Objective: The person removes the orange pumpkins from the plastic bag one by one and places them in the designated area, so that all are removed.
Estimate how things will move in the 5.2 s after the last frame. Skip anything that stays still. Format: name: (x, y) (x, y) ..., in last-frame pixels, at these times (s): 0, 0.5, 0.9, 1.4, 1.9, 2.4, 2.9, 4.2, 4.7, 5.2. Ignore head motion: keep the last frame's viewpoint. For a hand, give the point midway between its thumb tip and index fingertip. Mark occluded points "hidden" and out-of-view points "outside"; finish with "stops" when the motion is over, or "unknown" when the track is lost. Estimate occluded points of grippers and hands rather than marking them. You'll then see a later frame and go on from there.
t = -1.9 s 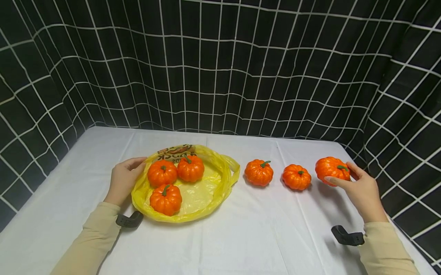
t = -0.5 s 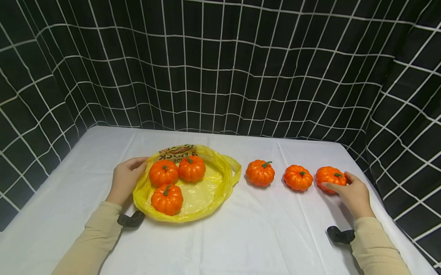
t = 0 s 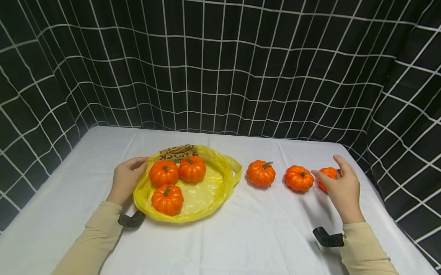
small orange pumpkin: (192, 169) (192, 169) (192, 169) (192, 169) (192, 169) (192, 169) (194, 168) (250, 191) (263, 204) (266, 210)
right hand: (325, 159) (264, 160) (236, 163) (215, 163) (207, 163) (206, 162) (208, 163) (261, 185) (273, 198) (275, 202)

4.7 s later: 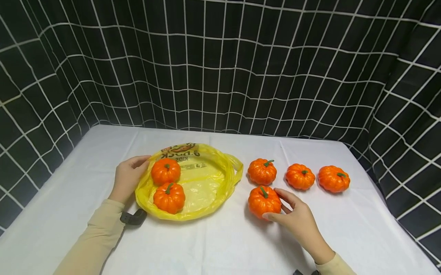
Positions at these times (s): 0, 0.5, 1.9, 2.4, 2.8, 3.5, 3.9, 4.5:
small orange pumpkin: (169, 198) (169, 198) (169, 198) (169, 198) (169, 198) (169, 198) (174, 197) (200, 191)
right hand: (274, 196) (277, 200) (231, 189) (203, 182) (190, 185) (187, 187) (191, 186) (217, 182)

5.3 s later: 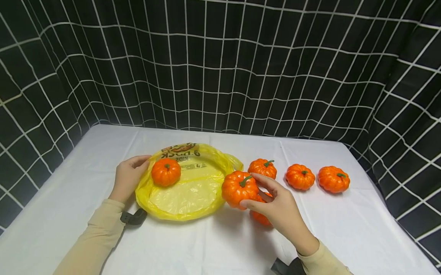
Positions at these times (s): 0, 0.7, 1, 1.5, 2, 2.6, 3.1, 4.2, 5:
small orange pumpkin: (240, 189) (277, 193) (294, 195) (310, 206) (312, 211) stops
right hand: (253, 183) (290, 184) (305, 188) (320, 197) (322, 200) (323, 203) (323, 203) (246, 172) (198, 165)

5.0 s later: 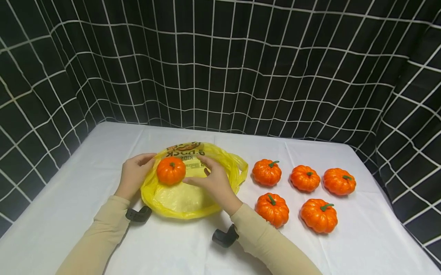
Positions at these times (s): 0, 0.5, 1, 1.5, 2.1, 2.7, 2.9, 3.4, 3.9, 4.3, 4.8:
small orange pumpkin: (171, 171) (171, 171) (171, 170) (172, 170) (200, 174) (247, 180) (261, 182) (300, 184) (331, 189) (353, 193) (362, 200)
right hand: (202, 164) (190, 164) (188, 165) (188, 165) (216, 168) (259, 176) (272, 178) (309, 179) (339, 186) (360, 187) (367, 194)

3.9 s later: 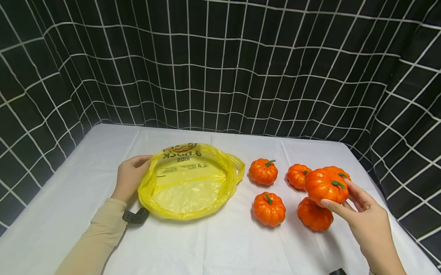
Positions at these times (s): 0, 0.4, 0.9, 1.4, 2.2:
small orange pumpkin: (326, 187) (348, 190) (357, 197) (357, 207) (357, 211)
right hand: (334, 183) (355, 184) (362, 191) (362, 199) (361, 203)

